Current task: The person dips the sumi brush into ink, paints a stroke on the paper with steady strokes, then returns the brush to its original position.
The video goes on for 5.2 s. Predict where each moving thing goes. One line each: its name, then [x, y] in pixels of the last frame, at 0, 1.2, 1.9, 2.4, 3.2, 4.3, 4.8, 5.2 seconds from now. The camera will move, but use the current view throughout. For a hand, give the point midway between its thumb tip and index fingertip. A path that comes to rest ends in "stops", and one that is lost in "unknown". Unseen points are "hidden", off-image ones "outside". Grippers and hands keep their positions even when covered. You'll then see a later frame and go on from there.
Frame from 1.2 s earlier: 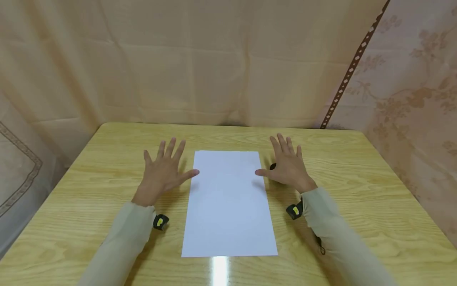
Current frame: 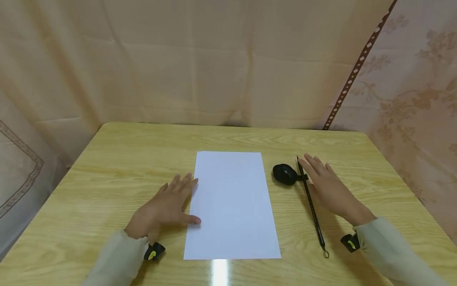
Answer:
black sumi brush with hanging loop: [311, 203] [311, 202] [308, 205] [309, 202] [307, 184] [311, 130] [305, 136] [306, 138]
right hand: [304, 172] [308, 199] [308, 204] [309, 200] [301, 175] [303, 134] [297, 142] [297, 144]

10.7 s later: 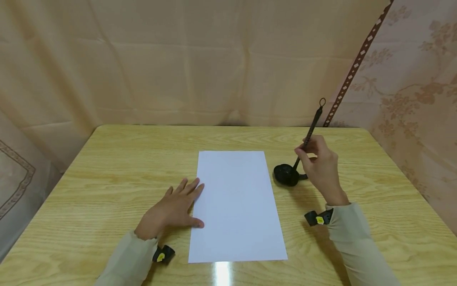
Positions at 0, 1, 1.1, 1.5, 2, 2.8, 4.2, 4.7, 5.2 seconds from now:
black sumi brush with hanging loop: [308, 138] [315, 139] stops
right hand: [300, 146] [306, 144] [309, 143] stops

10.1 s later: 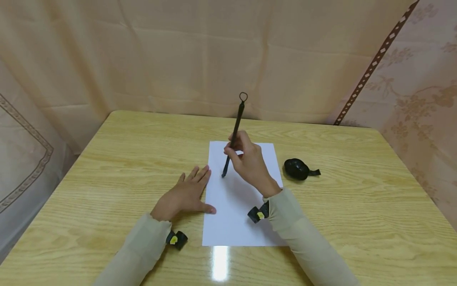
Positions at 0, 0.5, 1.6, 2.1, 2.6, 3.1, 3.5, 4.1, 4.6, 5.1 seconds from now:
black sumi brush with hanging loop: [233, 139] [234, 139] [237, 140] [239, 140] [243, 139] [246, 139] [250, 140] [256, 140] [261, 140] [265, 140]
right hand: [227, 145] [228, 145] [232, 145] [234, 145] [238, 144] [240, 145] [244, 145] [250, 145] [254, 145] [258, 144]

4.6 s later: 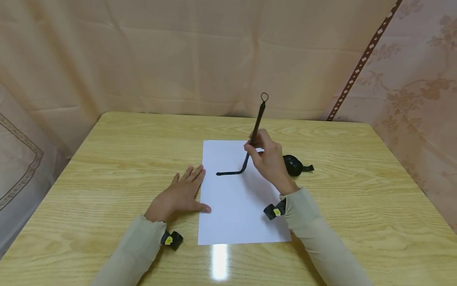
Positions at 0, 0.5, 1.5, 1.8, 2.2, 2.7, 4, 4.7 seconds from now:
black sumi brush with hanging loop: [253, 137] [258, 137] [264, 137] [264, 137] [266, 136] [269, 136] stops
right hand: [247, 143] [251, 142] [257, 142] [258, 142] [259, 142] [263, 141] [267, 139] [267, 138]

